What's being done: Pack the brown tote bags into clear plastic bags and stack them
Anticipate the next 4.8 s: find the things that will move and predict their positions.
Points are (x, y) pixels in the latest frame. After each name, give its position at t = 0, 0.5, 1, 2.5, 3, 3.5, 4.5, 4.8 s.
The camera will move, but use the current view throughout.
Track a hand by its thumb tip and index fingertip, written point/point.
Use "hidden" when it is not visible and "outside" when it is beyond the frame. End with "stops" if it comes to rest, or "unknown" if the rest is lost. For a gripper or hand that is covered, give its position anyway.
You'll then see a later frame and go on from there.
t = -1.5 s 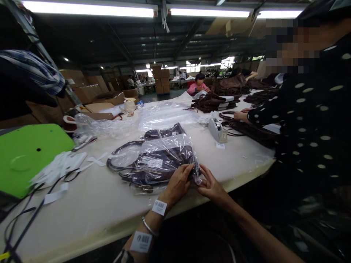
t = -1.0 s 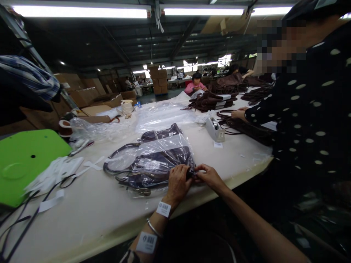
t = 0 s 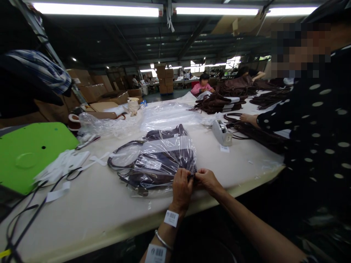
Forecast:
brown tote bag wrapped in clear plastic: (159, 159) (158, 160) (158, 158) (157, 155) (160, 155) (157, 155) (150, 160) (147, 170)
piece of clear tape: hidden hidden hidden (230, 135) (216, 148) (192, 163) hidden hidden
left hand: (189, 175)/(190, 175) (190, 185)/(195, 175) (180, 170)/(189, 171) (189, 165)/(186, 163) (191, 161)/(187, 163) (191, 161)/(191, 165) (177, 174)/(178, 176) (158, 206)/(160, 209)
right hand: (191, 174)/(197, 175) (191, 174)/(192, 176) (190, 165)/(190, 167) (230, 134)/(231, 136) (217, 147)/(216, 149) (193, 161)/(195, 168) (186, 174)/(179, 166) (166, 204)/(160, 196)

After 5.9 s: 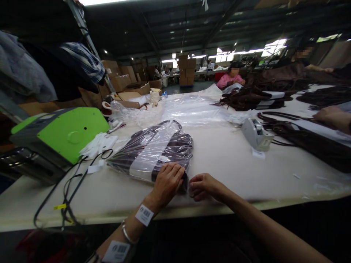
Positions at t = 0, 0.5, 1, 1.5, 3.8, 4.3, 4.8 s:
brown tote bag wrapped in clear plastic: (155, 151) (156, 152) (153, 155) (151, 155) (149, 155) (151, 157) (147, 160)
piece of clear tape: hidden hidden hidden hidden (270, 142) (185, 176) (184, 184)
left hand: (183, 179)/(187, 170) (180, 176)/(182, 175) (179, 189)/(183, 182) (179, 183)/(182, 181) (177, 178)/(174, 176) stops
right hand: (189, 186)/(190, 186) (185, 180)/(188, 181) (185, 182)/(188, 177) (182, 177)/(181, 183) (271, 144)/(279, 147) (187, 173)/(193, 178) (183, 181)/(192, 185)

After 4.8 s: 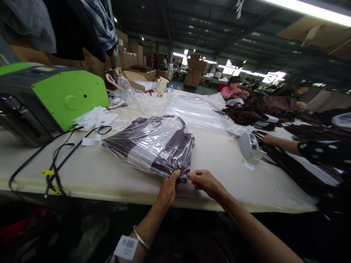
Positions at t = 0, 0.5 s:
right hand: (187, 172)/(192, 178) (186, 180)/(190, 175)

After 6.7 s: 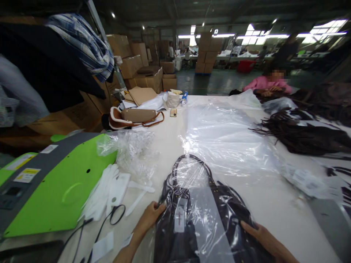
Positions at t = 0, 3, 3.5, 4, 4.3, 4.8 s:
brown tote bag wrapped in clear plastic: (203, 219) (152, 143) stops
brown tote bag with white band: hidden outside outside (283, 243) outside (262, 251)
right hand: (242, 220)/(238, 227) outside/(335, 189) unknown

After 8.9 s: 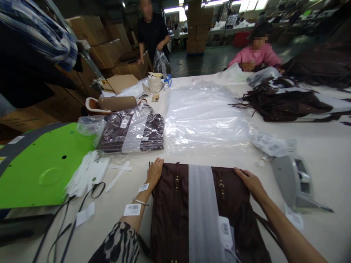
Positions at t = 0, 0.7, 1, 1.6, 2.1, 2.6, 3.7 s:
brown tote bag with white band: (202, 216) (197, 208) (196, 193) (197, 215) stops
left hand: (163, 161)/(163, 165) (169, 167)/(167, 158) (168, 168)/(169, 157) (171, 186)/(171, 172) (169, 205)/(171, 189) (174, 236)/(181, 219) (174, 260)/(182, 245)
right hand: (234, 168)/(235, 174) (217, 162)/(217, 153) (216, 164)/(214, 155) (229, 203)/(232, 187) (241, 233)/(246, 217) (238, 258)/(228, 237) (241, 249)/(238, 245)

